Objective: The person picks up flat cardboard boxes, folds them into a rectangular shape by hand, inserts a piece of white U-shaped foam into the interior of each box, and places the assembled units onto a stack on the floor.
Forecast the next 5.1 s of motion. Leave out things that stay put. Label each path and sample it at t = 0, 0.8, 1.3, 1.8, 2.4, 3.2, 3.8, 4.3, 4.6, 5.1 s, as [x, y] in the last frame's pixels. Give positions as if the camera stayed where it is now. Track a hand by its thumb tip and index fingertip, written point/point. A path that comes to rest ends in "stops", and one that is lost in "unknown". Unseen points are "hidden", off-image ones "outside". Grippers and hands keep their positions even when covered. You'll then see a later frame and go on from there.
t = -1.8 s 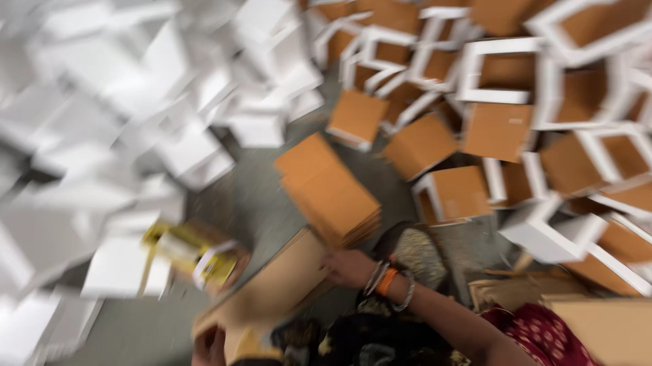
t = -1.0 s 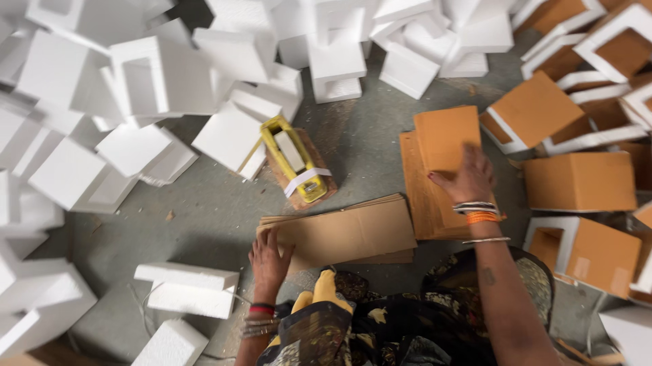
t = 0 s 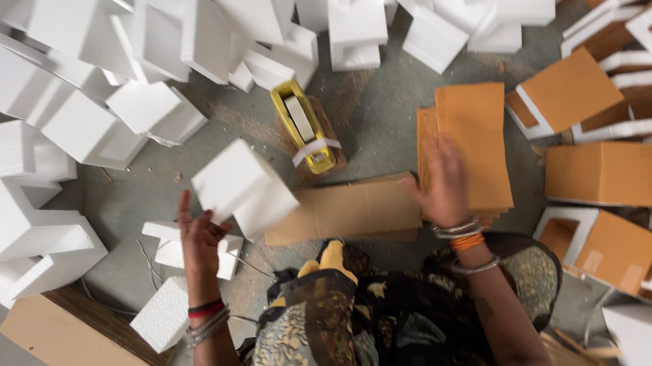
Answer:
white U-shaped foam piece: [244, 190] [379, 242] [384, 217] [361, 180] [363, 193] [399, 185] [410, 202] [376, 205] [380, 208] [391, 218]
cardboard sheet, brown and orange sides: [344, 209] [344, 209] [344, 209] [344, 209] [344, 209] [344, 209] [336, 215] [342, 208] [347, 184] [329, 195]
left hand: [209, 216]/[189, 194] [313, 238]/[312, 215] [282, 236]/[266, 221] [283, 235]/[267, 219] [274, 226]/[264, 216] [328, 219]/[304, 175] [309, 218]/[288, 190] [332, 233]/[302, 198] [335, 245]/[316, 221] [330, 231]/[312, 203]
right hand: [402, 183]/[429, 144] [388, 220]/[374, 208] [349, 210]/[342, 209] [333, 203]/[316, 190] [343, 215]/[338, 179] [389, 203]/[409, 179] [381, 203]/[394, 185] [353, 230]/[375, 192] [362, 236]/[381, 204] [362, 241]/[360, 221]

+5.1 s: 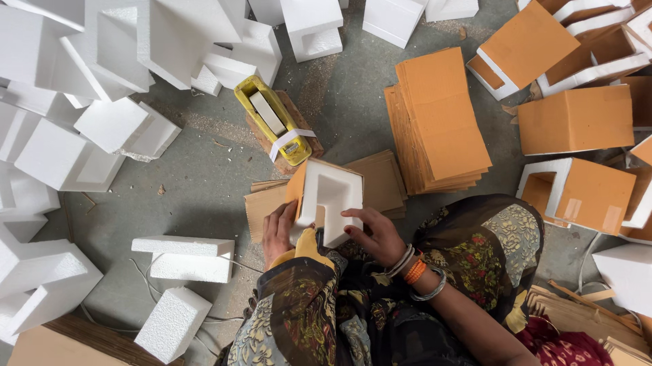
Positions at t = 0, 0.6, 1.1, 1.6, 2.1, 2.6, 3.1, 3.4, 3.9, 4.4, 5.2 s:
white U-shaped foam piece: [329, 201] [319, 208] [323, 205] [323, 205] [324, 205] [324, 202] [324, 201] [320, 202] [317, 198] [314, 200] [321, 206]
cardboard sheet, brown and orange sides: [305, 189] [316, 207] hidden hidden hidden hidden hidden hidden hidden hidden [325, 198]
orange cardboard sheet: [445, 114] [445, 114] [445, 114] [445, 114] [446, 121] [449, 112] [366, 194] [373, 229] [346, 241] [330, 229] [329, 217]
left hand: [314, 226]/[292, 200] [323, 192]/[315, 172] [342, 239]/[308, 174] [334, 241]/[309, 174] [337, 242]/[310, 175] [335, 238]/[307, 173] [337, 239]/[310, 173] [334, 238]/[309, 173] [313, 219]/[311, 172] [312, 205]/[305, 172] [308, 202]/[303, 179]
right hand: [348, 231]/[344, 211] [345, 235]/[341, 215] [350, 229]/[347, 210] [407, 140]/[404, 107] [446, 110]/[439, 60] [469, 115]/[469, 98] [419, 175]/[414, 167] [405, 197]/[407, 181] [352, 197]/[345, 194] [322, 191]/[316, 182] [330, 228]/[328, 224]

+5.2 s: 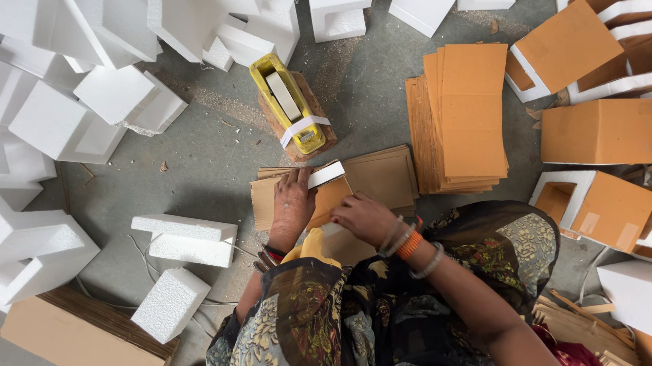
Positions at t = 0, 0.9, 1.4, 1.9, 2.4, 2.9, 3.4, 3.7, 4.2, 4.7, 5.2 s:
white U-shaped foam piece: [326, 197] [326, 199] [324, 198] [323, 196] [323, 195] [321, 194] [323, 195] [324, 197] [326, 201] [335, 215] [335, 209]
left hand: [313, 192]/[310, 168] [309, 193]/[294, 171] [305, 190]/[291, 174] [315, 185]/[302, 168] [315, 185]/[302, 168] [312, 186]/[302, 169] [311, 188]/[302, 166] [314, 189]/[304, 171] [316, 192]/[307, 174] [327, 205]/[321, 183] [329, 197]/[321, 176]
right hand: [335, 222]/[333, 217] [332, 180]/[335, 158] [326, 180]/[334, 156] [344, 164]/[332, 152] [312, 147]/[314, 148] [334, 181]/[337, 177] [343, 169]/[344, 148] [323, 154]/[319, 127] [316, 147]/[313, 117] [340, 174]/[334, 146] [342, 192]/[336, 169]

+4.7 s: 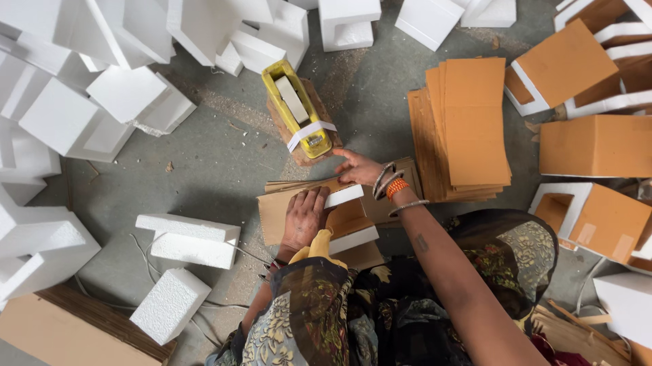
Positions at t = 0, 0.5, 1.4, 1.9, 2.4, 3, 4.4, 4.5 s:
white U-shaped foam piece: [338, 220] [339, 213] [343, 197] [341, 197] [341, 199] [344, 199] [351, 224] [355, 217]
cardboard sheet, brown and orange sides: [335, 195] [337, 203] [341, 189] [339, 190] [340, 192] [342, 191] [343, 197] [352, 187]
orange cardboard sheet: [345, 221] [344, 216] [347, 202] [346, 202] [343, 202] [343, 202] [359, 236] [362, 229]
left hand: [331, 209]/[326, 188] [333, 201]/[325, 180] [322, 193]/[321, 193] [321, 193]/[317, 193] [303, 182]/[299, 181] [311, 154]/[314, 161] [318, 185]/[322, 185] [315, 189]/[325, 196]
right hand: [343, 180]/[337, 153] [345, 197]/[340, 175] [354, 177]/[348, 162] [353, 178]/[346, 161] [353, 181]/[346, 163] [357, 180]/[348, 163] [378, 211]/[363, 194] [385, 205]/[377, 186]

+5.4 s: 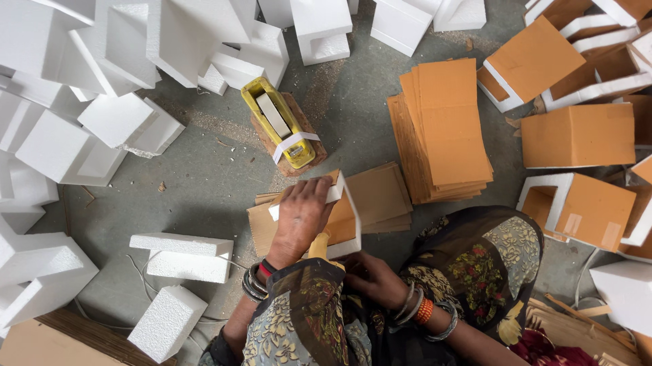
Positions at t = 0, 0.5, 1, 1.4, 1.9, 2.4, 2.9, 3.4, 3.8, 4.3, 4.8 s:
white U-shaped foam piece: [321, 217] [305, 214] [315, 207] [315, 206] [314, 203] [315, 204] [317, 208] [323, 218] [330, 229] [334, 211] [341, 205]
cardboard sheet, brown and orange sides: [326, 203] [306, 210] [314, 201] [313, 199] [312, 197] [313, 197] [316, 202] [321, 211] [323, 201] [332, 203] [339, 197]
orange cardboard sheet: [337, 219] [322, 217] [324, 207] [323, 205] [319, 205] [322, 205] [324, 208] [330, 217] [339, 234] [340, 215] [342, 207]
left hand: [331, 204]/[325, 181] [325, 194]/[321, 176] [311, 196]/[301, 175] [309, 194]/[298, 177] [306, 192]/[295, 179] [305, 196]/[297, 178] [309, 201]/[299, 184] [315, 209]/[307, 191] [320, 224]/[318, 201] [327, 202]/[319, 183] [280, 161]/[282, 163]
right hand: [350, 279]/[344, 258] [333, 198]/[329, 165] [336, 158]/[324, 149] [308, 158]/[311, 158] [326, 190]/[331, 187] [335, 176]/[332, 152] [312, 169]/[309, 135] [321, 177]/[319, 147] [336, 187]/[340, 159] [337, 199]/[338, 180] [346, 191]/[349, 172]

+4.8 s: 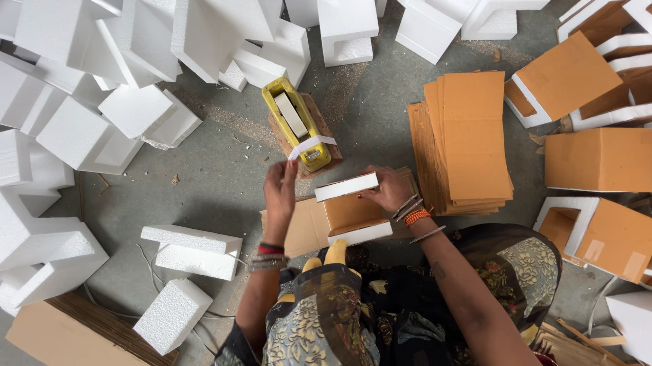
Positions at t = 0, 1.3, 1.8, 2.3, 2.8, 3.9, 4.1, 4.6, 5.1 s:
white U-shaped foam piece: [352, 209] [344, 207] [347, 209] [346, 209] [347, 226] [348, 205] [349, 203] [342, 203] [350, 202]
orange cardboard sheet: [352, 211] [347, 208] [347, 211] [348, 211] [354, 233] [346, 214] [346, 212] [341, 208] [345, 206]
left hand: [295, 161]/[296, 164] [318, 199]/[313, 203] [314, 163]/[320, 169] [316, 165]/[316, 172] [322, 193]/[320, 185] [330, 201]/[321, 184] stops
right hand: [359, 195]/[363, 177] [353, 192]/[356, 177] [355, 194]/[357, 179] [355, 194]/[356, 181] [363, 211]/[358, 191] [380, 168]/[374, 160] [326, 137]/[325, 137] [341, 208]/[338, 209] [341, 210]/[341, 205]

